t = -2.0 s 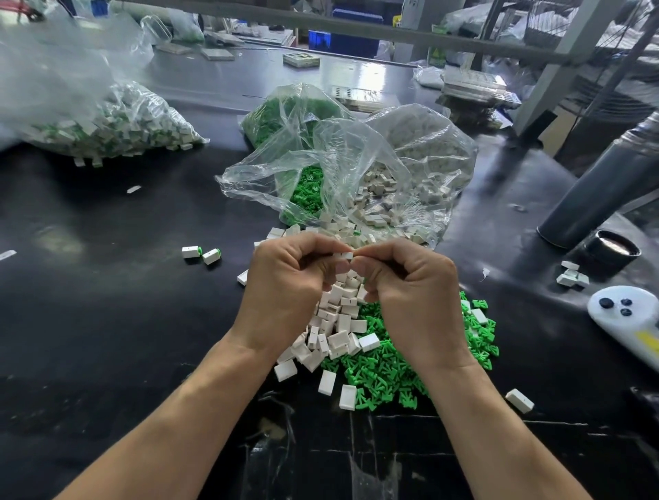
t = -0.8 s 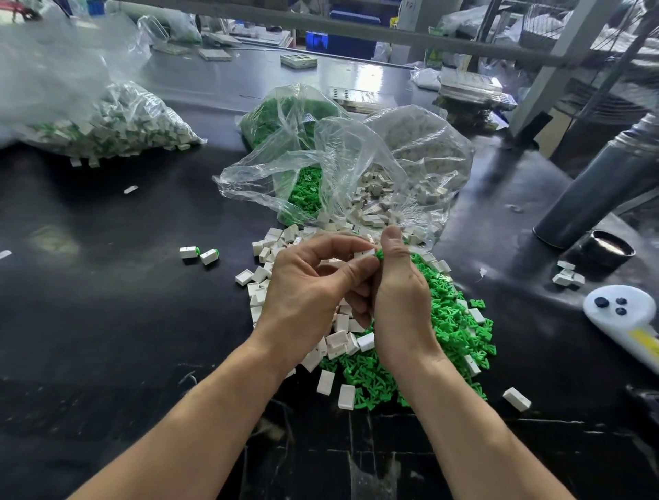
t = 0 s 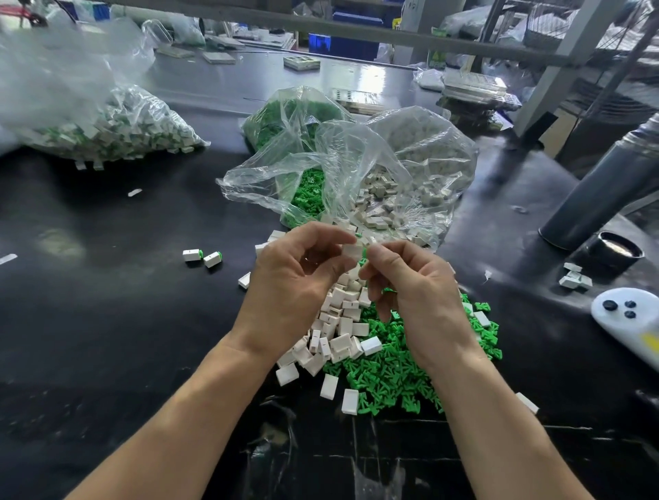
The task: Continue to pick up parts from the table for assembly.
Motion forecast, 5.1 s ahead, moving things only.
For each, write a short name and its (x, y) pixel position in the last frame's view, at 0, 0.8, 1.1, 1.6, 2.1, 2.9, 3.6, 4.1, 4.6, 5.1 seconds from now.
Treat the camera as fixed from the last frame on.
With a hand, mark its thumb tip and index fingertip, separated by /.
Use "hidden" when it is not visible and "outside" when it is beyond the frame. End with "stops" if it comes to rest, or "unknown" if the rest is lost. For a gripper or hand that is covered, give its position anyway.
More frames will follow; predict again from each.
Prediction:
white plastic housing with green insert: (353, 250) (348, 249) (349, 255) (350, 252) (349, 251) (373, 255) (376, 260) (374, 259) (376, 258) (356, 245)
left hand: (354, 262)/(353, 243) (347, 256)/(347, 250) (347, 263)/(351, 259) (346, 260)/(350, 256) (350, 259)/(350, 250) (372, 267)/(369, 259) (383, 266)/(380, 265) (382, 266)/(378, 265) (383, 267)/(379, 264) (364, 256)/(356, 250)
right hand: (373, 249)/(368, 262) (361, 257)/(359, 254) (359, 265)/(358, 264) (358, 262)/(356, 256) (365, 258)/(358, 260) (392, 227)/(354, 282) (391, 234)/(343, 250) (386, 244)/(340, 253) (390, 240)/(342, 257) (366, 243)/(361, 243)

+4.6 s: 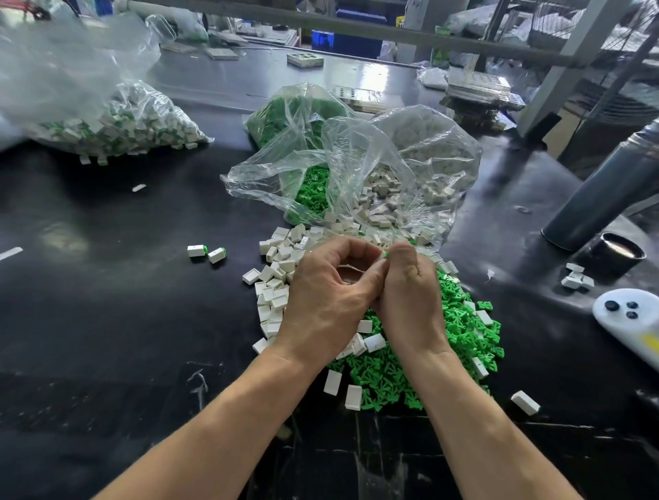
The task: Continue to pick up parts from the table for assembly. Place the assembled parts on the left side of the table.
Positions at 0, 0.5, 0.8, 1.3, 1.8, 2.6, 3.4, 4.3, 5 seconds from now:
white plastic housing with green insert: (383, 255) (363, 242) (364, 242) (234, 250) hidden hidden (223, 257) stops
white plastic housing: (251, 276) (251, 276) (251, 276) (251, 276) (251, 276) hidden (348, 254) (351, 247) (356, 256)
left hand: (388, 264)/(384, 261) (369, 253)/(361, 248) (365, 252)/(360, 245) (231, 248)/(232, 241) (245, 251)/(241, 245) (260, 265)/(257, 263) (356, 263)/(357, 250) (351, 252)/(346, 241) (365, 264)/(363, 257)
right hand: (395, 238)/(347, 254) (371, 240)/(366, 241) (380, 241)/(371, 241) (388, 240)/(379, 252) (387, 242)/(383, 259) (373, 293)/(382, 287) (382, 257)/(379, 248) (376, 253)/(370, 242) (375, 251)/(371, 238)

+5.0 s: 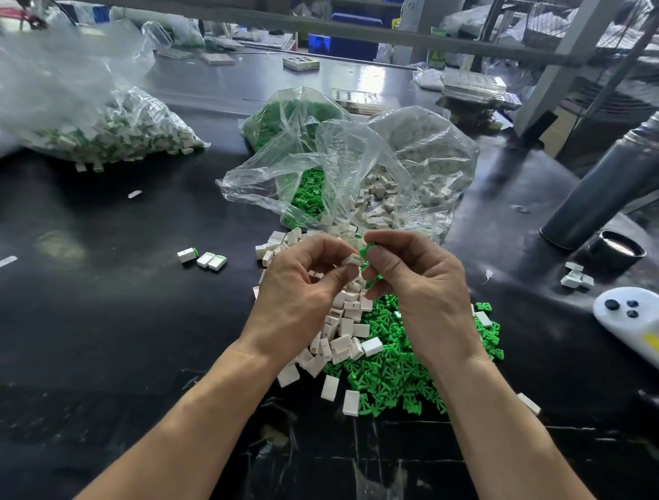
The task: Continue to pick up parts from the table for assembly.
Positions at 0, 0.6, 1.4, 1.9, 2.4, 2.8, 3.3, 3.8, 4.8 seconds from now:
white plastic housing: (351, 260) (351, 257) (347, 257) (347, 257) (347, 267) (347, 262) (349, 254) (350, 256) (373, 268)
green plastic insert: (364, 250) (360, 253) (357, 256) (360, 256) (357, 267) (357, 263) (357, 254) (357, 255) (382, 266)
left hand: (361, 267)/(359, 260) (361, 266)/(357, 260) (355, 262)/(356, 255) (352, 265)/(354, 256) (343, 272)/(351, 258) (345, 270)/(350, 259) (350, 263)/(354, 253) (351, 264)/(353, 256) (379, 276)/(377, 268)
right hand: (371, 254)/(367, 240) (367, 259)/(367, 248) (362, 264)/(360, 255) (362, 266)/(361, 257) (353, 275)/(353, 268) (355, 272)/(354, 264) (361, 264)/(356, 252) (362, 262)/(359, 259) (385, 238)/(340, 264)

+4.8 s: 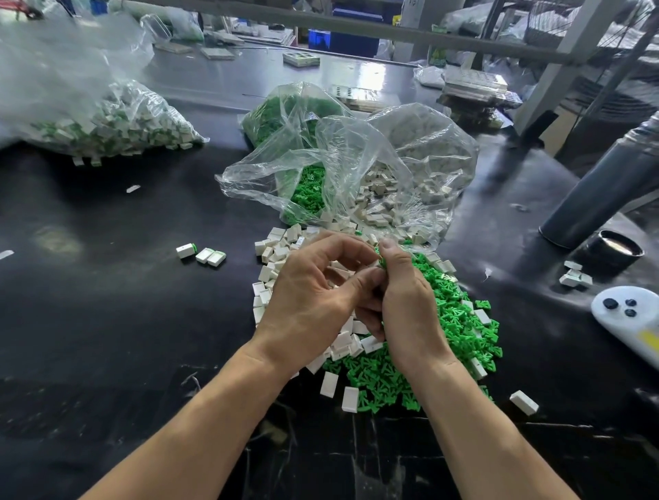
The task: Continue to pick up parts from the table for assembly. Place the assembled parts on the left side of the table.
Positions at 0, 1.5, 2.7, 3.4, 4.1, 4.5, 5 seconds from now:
white plastic housing: (373, 265) (373, 258) (352, 258) (255, 248) hidden hidden hidden
left hand: (379, 273)/(378, 265) (382, 265)/(376, 260) (364, 263)/(360, 250) (275, 240)/(269, 229) (219, 249)/(210, 243) (256, 244)/(268, 227) (262, 247)/(269, 239)
right hand: (386, 234)/(340, 260) (396, 234)/(348, 265) (367, 245)/(360, 258) (383, 239)/(376, 261) (385, 240)/(379, 262) (388, 239)/(384, 264) (406, 237)/(405, 263)

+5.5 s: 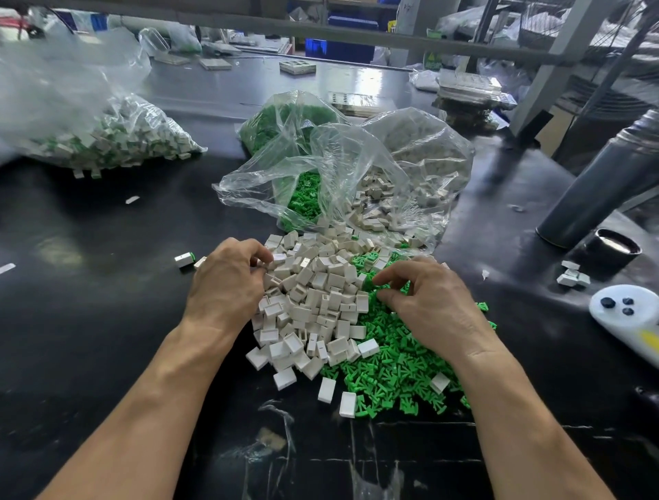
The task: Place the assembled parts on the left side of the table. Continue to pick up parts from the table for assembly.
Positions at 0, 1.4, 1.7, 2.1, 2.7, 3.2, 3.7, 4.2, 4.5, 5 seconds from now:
white plastic housing: (259, 264) (342, 257) (341, 257) (341, 257) (344, 259) (347, 255) (345, 267) (347, 274) (349, 267) (347, 257)
green plastic insert: hidden (354, 254) (355, 253) (355, 255) (355, 259) (359, 255) (357, 263) (357, 275) (359, 267) (360, 257)
left hand: (264, 262)/(271, 257) (345, 264)/(345, 249) (344, 264)/(342, 248) (345, 264)/(342, 247) (344, 267)/(347, 251) (348, 268)/(350, 245) (339, 277)/(351, 254) (338, 284)/(352, 264) (343, 280)/(353, 258) (344, 268)/(353, 245)
right hand: (374, 289)/(371, 278) (360, 259)/(360, 251) (361, 259)/(362, 252) (359, 260)/(363, 253) (357, 265)/(354, 260) (363, 262)/(355, 270) (357, 265)/(353, 273) (355, 276)/(354, 284) (359, 267)/(358, 275) (363, 261)/(356, 268)

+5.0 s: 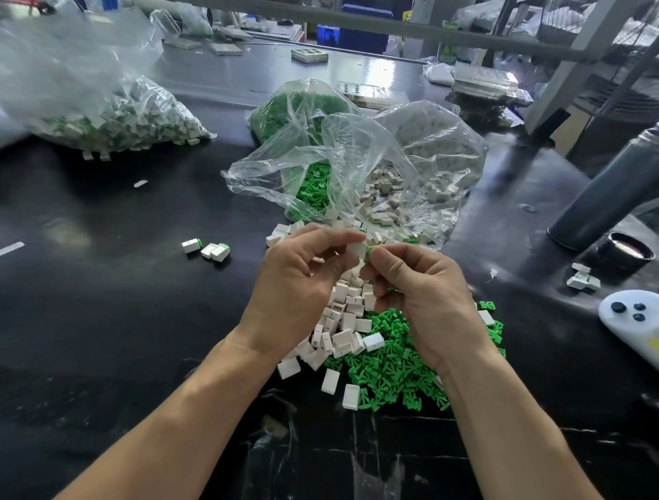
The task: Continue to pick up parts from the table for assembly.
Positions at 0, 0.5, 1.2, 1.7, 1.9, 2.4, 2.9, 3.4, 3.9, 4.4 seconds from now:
white plastic housing: (356, 249) (355, 250) (376, 262) (380, 262) (380, 261) (380, 261) (381, 259) (361, 249) (354, 245) (231, 242)
green plastic insert: (369, 249) (366, 248) (388, 260) (389, 260) (388, 260) (387, 259) (378, 253) (369, 248) (360, 243) hidden
left hand: (352, 260)/(362, 237) (355, 259)/(358, 243) (385, 270)/(382, 261) (387, 269)/(385, 264) (388, 268)/(386, 265) (388, 267)/(385, 264) (388, 267)/(385, 263) (368, 255)/(363, 248) (353, 256)/(355, 241) (229, 237)/(230, 229)
right hand: (372, 253)/(365, 260) (376, 246)/(367, 253) (395, 230)/(351, 277) (401, 234)/(352, 261) (400, 235)/(347, 254) (402, 238)/(349, 256) (403, 238)/(349, 258) (396, 225)/(365, 264) (372, 239)/(364, 246) (377, 246)/(369, 258)

